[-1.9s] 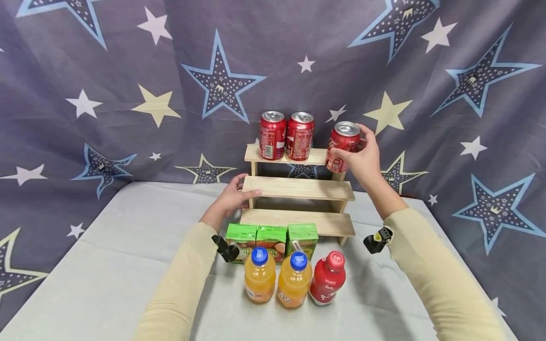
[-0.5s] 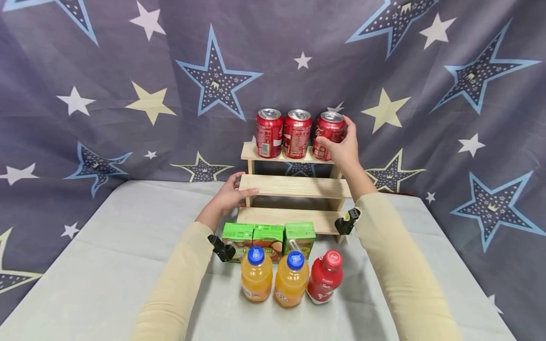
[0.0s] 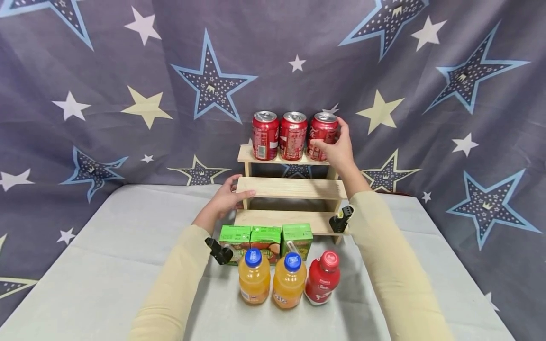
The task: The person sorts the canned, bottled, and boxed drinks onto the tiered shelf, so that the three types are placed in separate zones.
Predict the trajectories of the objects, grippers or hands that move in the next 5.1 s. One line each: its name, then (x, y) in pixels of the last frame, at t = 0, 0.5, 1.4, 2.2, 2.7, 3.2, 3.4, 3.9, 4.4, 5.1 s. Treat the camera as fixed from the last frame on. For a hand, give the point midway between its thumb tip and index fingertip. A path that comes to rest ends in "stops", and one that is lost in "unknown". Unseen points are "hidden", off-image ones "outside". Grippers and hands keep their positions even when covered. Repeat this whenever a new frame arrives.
right hand: (319, 129) (318, 128) (321, 129) (326, 154) (322, 181) (324, 212) (322, 227) (321, 251) (318, 261) (312, 273)

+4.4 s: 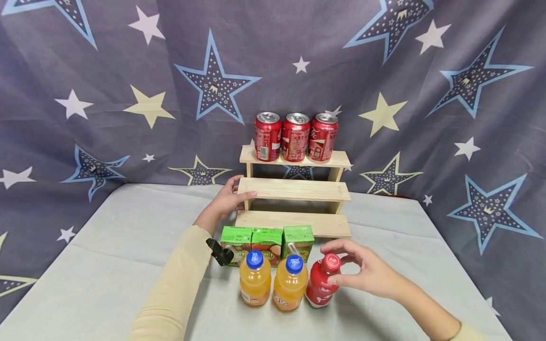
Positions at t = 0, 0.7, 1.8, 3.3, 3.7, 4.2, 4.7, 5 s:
red and white drink bottle: (322, 281) (324, 281) (332, 276) (332, 198) (319, 189) (305, 178) (292, 173) (285, 169)
right hand: (320, 264) (314, 275) (322, 269) (323, 190) (311, 181) (295, 170) (284, 164) (277, 161)

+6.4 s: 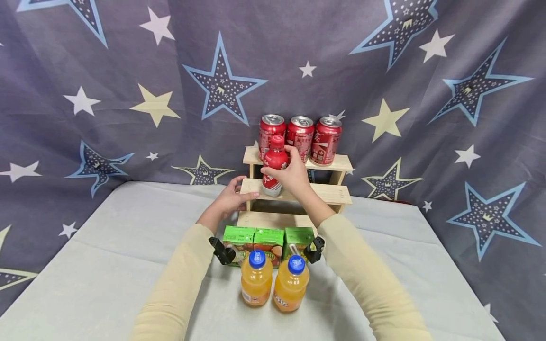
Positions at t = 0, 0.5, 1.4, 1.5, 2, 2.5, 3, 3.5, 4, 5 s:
right hand: (267, 157) (268, 158) (281, 170) (283, 172) (293, 185) (305, 203) (311, 225) (311, 243) (305, 259) (283, 277)

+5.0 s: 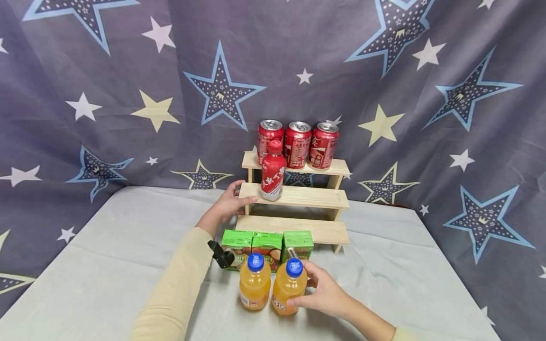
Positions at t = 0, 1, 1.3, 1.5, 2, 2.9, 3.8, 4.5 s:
orange soda bottle with blue cap: (289, 287) (314, 280) (326, 272) (333, 266) (343, 251) (344, 220) (326, 195) (312, 180)
right hand: (282, 280) (308, 271) (321, 264) (327, 258) (338, 242) (339, 211) (322, 186) (307, 173)

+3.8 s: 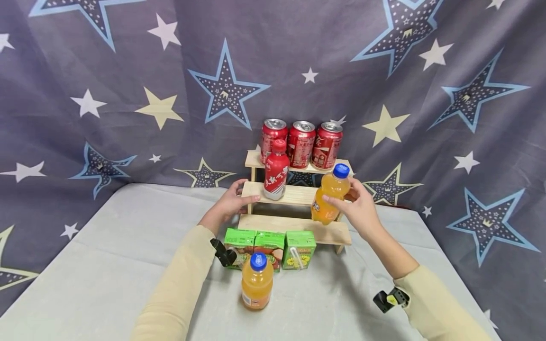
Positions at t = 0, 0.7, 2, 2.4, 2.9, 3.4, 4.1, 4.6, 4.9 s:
orange soda bottle with blue cap: (330, 195) (316, 180) (303, 173) stops
right hand: (326, 186) (311, 172) (299, 165) (298, 167) (298, 167) (304, 175) (305, 198) (290, 226) (281, 240)

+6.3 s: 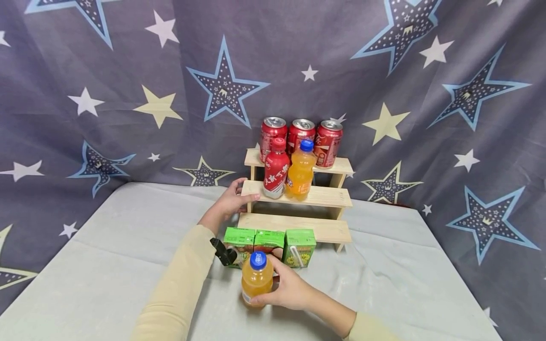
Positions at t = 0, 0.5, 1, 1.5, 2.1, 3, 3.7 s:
orange soda bottle with blue cap: (257, 280) (257, 281) (267, 280) (282, 280) (310, 273) (336, 255) (354, 230)
right hand: (246, 277) (248, 275) (257, 273) (273, 272) (301, 267) (330, 250) (347, 224)

